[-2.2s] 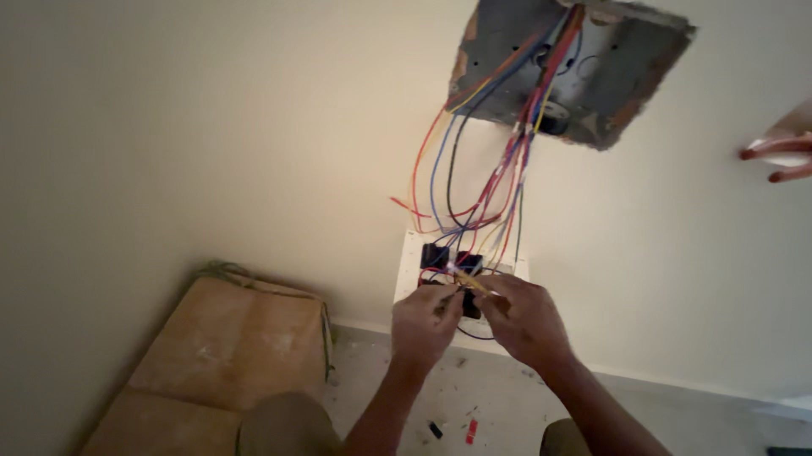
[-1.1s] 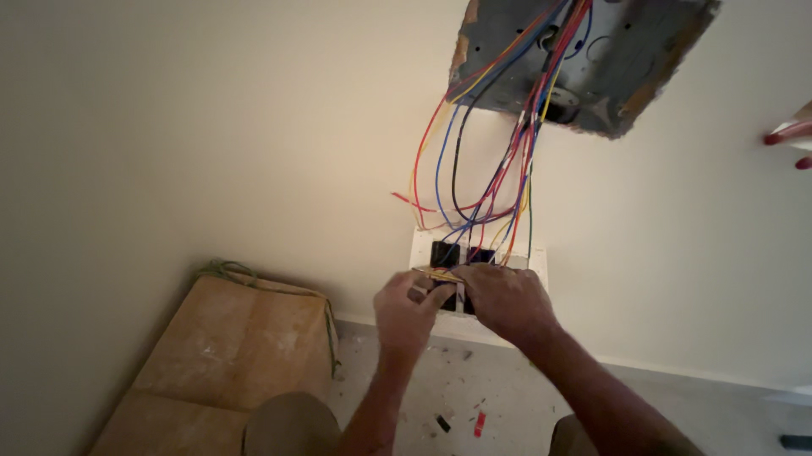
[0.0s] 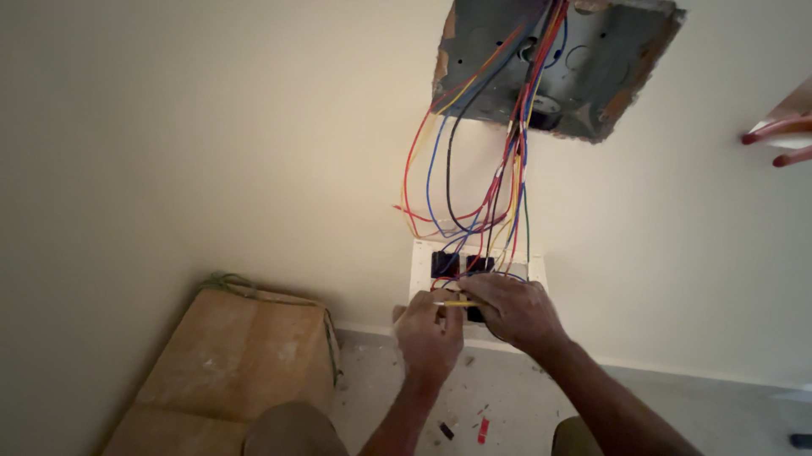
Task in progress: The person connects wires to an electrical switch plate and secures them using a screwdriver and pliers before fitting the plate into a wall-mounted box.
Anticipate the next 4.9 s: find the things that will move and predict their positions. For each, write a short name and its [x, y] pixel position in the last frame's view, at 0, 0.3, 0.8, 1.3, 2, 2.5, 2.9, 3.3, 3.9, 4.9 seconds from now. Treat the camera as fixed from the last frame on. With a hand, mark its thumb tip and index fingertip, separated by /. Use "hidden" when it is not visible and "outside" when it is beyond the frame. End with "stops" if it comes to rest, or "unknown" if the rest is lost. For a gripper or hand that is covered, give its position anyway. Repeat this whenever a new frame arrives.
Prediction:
white switch plate with black modules: [477, 289] [477, 290] [486, 292] [482, 283] [473, 274] stops
yellow screwdriver: [459, 304] [456, 308] [452, 295] [463, 290] [472, 286] [467, 291] [472, 293] [474, 298] [480, 279] [472, 277]
bundle of colored wires: [490, 198] [489, 197] [491, 195] [507, 194] [509, 193] [513, 198] [511, 195] stops
left hand: [453, 301]/[451, 299] [447, 298]/[443, 301] [461, 320]/[436, 334] [455, 317]/[448, 306] [449, 315]/[445, 305] [449, 314]/[447, 306] [448, 315]/[445, 307] [449, 314]/[445, 308] [451, 313]/[450, 309] [452, 314]/[450, 312]
right hand: [473, 294]/[465, 282] [466, 304]/[455, 296] [474, 295]/[466, 287] [481, 293]/[470, 284] [474, 294]/[467, 282] [479, 295]/[469, 284] [479, 297]/[472, 286] [479, 299]/[467, 287] [476, 295]/[472, 284] [475, 288]/[472, 282]

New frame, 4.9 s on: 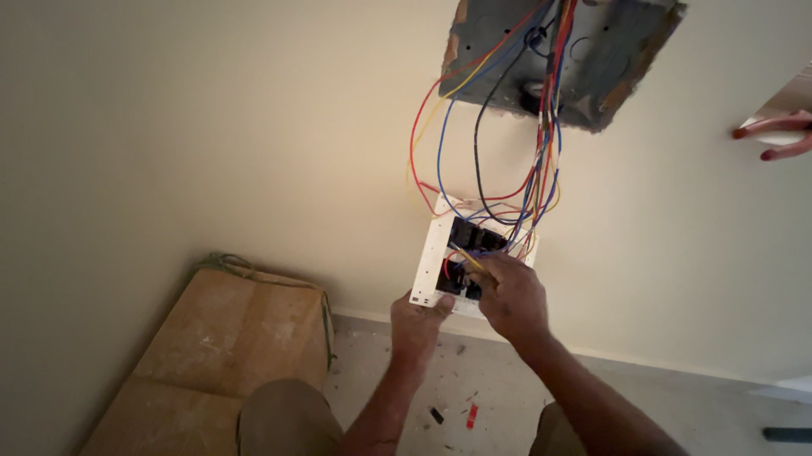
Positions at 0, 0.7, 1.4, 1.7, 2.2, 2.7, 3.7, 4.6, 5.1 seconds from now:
white switch plate with black modules: [473, 257] [469, 262] [473, 274] [478, 279] [485, 279] [490, 276] [488, 281] [490, 286] [492, 287]
yellow screwdriver: [473, 262] [463, 269] [478, 259] [484, 271] [520, 280] [513, 285] [507, 302] [501, 315] [542, 300]
bundle of colored wires: [514, 177] [510, 183] [497, 182] [498, 184] [503, 185] [502, 178] [506, 181] stops
left hand: [452, 299]/[450, 297] [445, 300]/[443, 294] [469, 301]/[461, 297] [468, 297]/[467, 289] [463, 300]/[482, 284] [485, 292]/[492, 284] [485, 297]/[498, 286] [500, 294]/[502, 285] [503, 293]/[499, 293]
right hand: [477, 273]/[474, 267] [478, 281]/[467, 269] [479, 285]/[468, 284] [484, 283]/[472, 261] [491, 283]/[489, 291] [493, 296]/[494, 311] [501, 299]/[503, 298] [519, 298]/[512, 283] [517, 286]/[510, 295]

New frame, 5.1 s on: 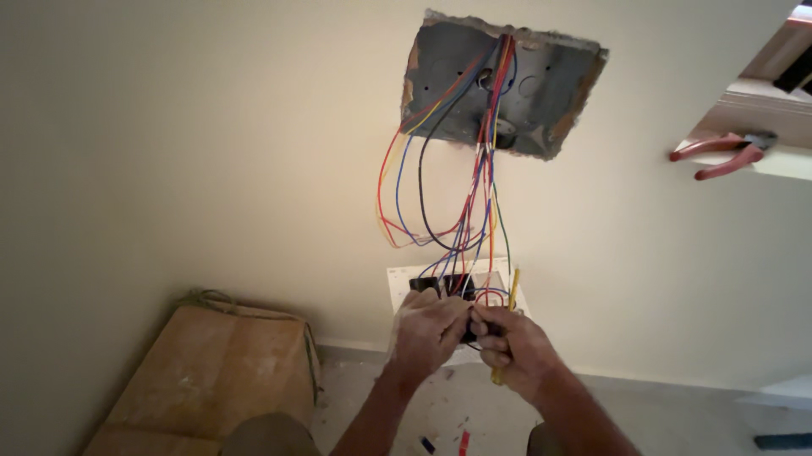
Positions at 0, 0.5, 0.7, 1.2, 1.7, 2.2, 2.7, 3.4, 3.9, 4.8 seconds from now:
white switch plate with black modules: [459, 309] [442, 295] [446, 296] [446, 296] [446, 296] [443, 296] [437, 299] [440, 301] [449, 303] [446, 308]
yellow screwdriver: [507, 319] [488, 332] [473, 298] [371, 302] [386, 288] [431, 301] [434, 291] [440, 295] [444, 299] [452, 311]
red-handled pliers: [731, 152] [731, 152] [731, 152] [731, 152] [677, 198] [532, 345] [510, 330] [506, 326] [503, 340] [522, 340]
bundle of colored wires: [467, 209] [450, 204] [454, 203] [454, 203] [454, 203] [452, 205] stops
left hand: [468, 314]/[465, 314] [439, 298]/[437, 287] [441, 302]/[429, 290] [372, 284]/[389, 283] [396, 289]/[407, 283] [431, 300]/[433, 282] [437, 295]/[433, 286] [442, 299]/[436, 296] [441, 306]/[441, 300] [445, 306]/[447, 303]
right hand: [483, 306]/[478, 316] [477, 339]/[478, 310] [473, 320]/[472, 301] [710, 184]/[658, 211] [669, 203]/[640, 209] [534, 368]/[527, 379] [547, 373]/[537, 313] [539, 352]/[541, 308] [526, 361]/[536, 358] [552, 367]/[555, 329]

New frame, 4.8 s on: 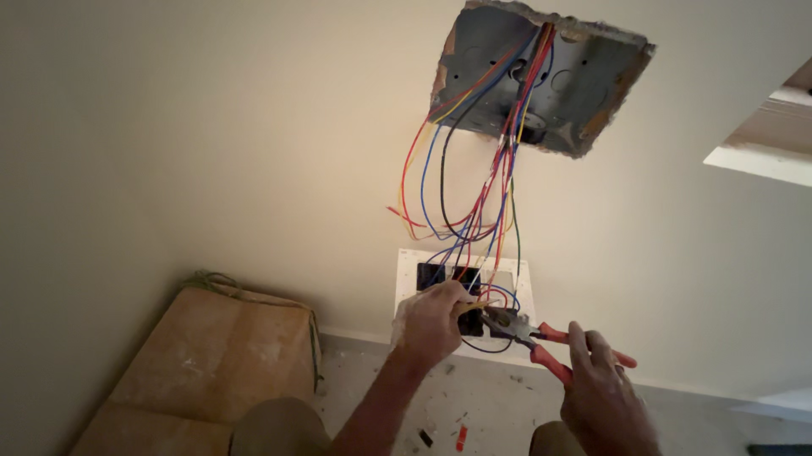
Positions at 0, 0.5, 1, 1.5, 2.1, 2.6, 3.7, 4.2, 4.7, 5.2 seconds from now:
yellow screwdriver: [469, 307] [467, 308] [474, 307] [469, 311] [469, 313] [484, 319] [483, 336] [484, 336] [485, 337] [477, 337]
red-handled pliers: [542, 341] [533, 346] [533, 350] [542, 358] [527, 361] [504, 359] [495, 353] [497, 354] [497, 353] [490, 358]
left hand: [463, 301]/[465, 298] [463, 299]/[464, 297] [460, 308]/[461, 304] [458, 305]/[461, 303] [481, 311]/[461, 308] stops
right hand: [569, 370]/[574, 331] [558, 369]/[558, 354] [549, 367]/[557, 367] [558, 391]/[554, 367] [535, 390]/[529, 397] [502, 382]/[486, 390] [489, 373]/[474, 395] [491, 374]/[481, 402] [485, 362]/[477, 391] [486, 371]/[470, 382]

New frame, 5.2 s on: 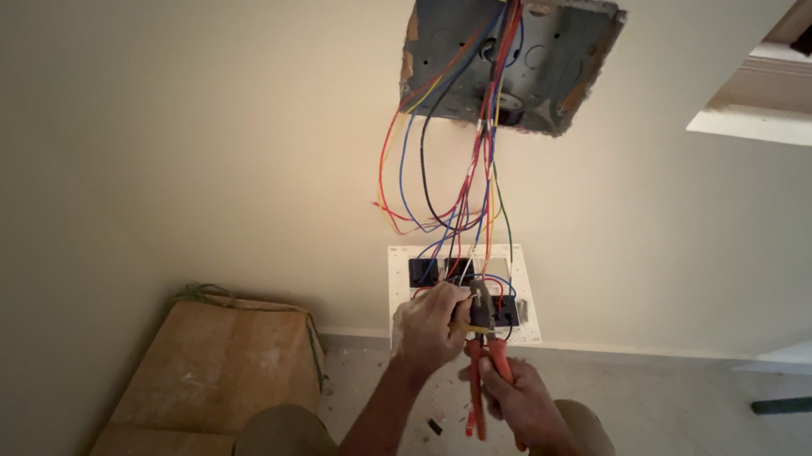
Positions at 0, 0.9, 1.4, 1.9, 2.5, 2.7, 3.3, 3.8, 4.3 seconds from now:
white switch plate with black modules: [461, 295] [462, 284] [454, 286] [454, 286] [454, 286] [454, 286] [448, 283] [439, 278] [438, 276]
yellow screwdriver: [469, 328] [449, 322] [458, 322] [383, 298] [434, 309] [422, 327] [469, 300] [467, 297] [463, 297]
red-handled pliers: [486, 347] [545, 356] [798, 152] [735, 123] stops
left hand: [468, 299]/[465, 295] [461, 296]/[461, 289] [464, 305]/[462, 285] [403, 275]/[402, 275] [448, 294]/[439, 282] [398, 294]/[427, 280] [422, 303]/[411, 296] [415, 305]/[406, 293] [415, 304]/[405, 292]
right hand: [483, 360]/[469, 371] [556, 344]/[519, 349] [757, 195]/[783, 195] [714, 111]/[717, 119] [532, 279]/[525, 277] [440, 353]/[433, 316] [467, 300]/[479, 298] stops

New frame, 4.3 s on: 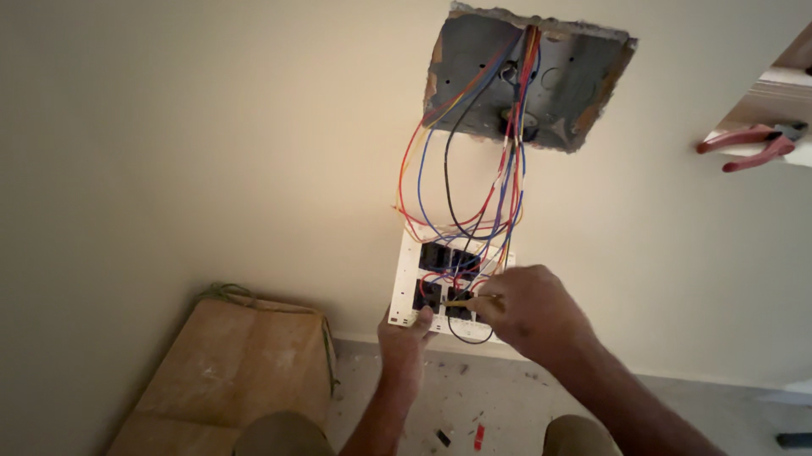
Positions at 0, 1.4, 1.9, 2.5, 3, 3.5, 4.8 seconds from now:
white switch plate with black modules: [453, 284] [447, 285] [460, 292] [449, 294] [451, 296] [464, 304] [453, 303]
yellow screwdriver: [475, 303] [488, 288] [474, 281] [455, 282] [435, 303] [451, 318] [451, 301]
bundle of colored wires: [485, 196] [485, 196] [485, 196] [468, 202] [467, 202] [476, 208] [474, 203]
left hand: [429, 310]/[420, 298] [421, 312]/[415, 303] [405, 313]/[352, 310] [439, 294]/[436, 293] [432, 291]/[436, 312] [438, 313]/[433, 289] [438, 297]/[432, 300]
right hand: [475, 301]/[484, 305] [478, 318]/[480, 301] [461, 301]/[466, 290] [441, 321]/[446, 278] [444, 304]/[438, 291] [466, 301]/[455, 287] [452, 300]/[441, 290]

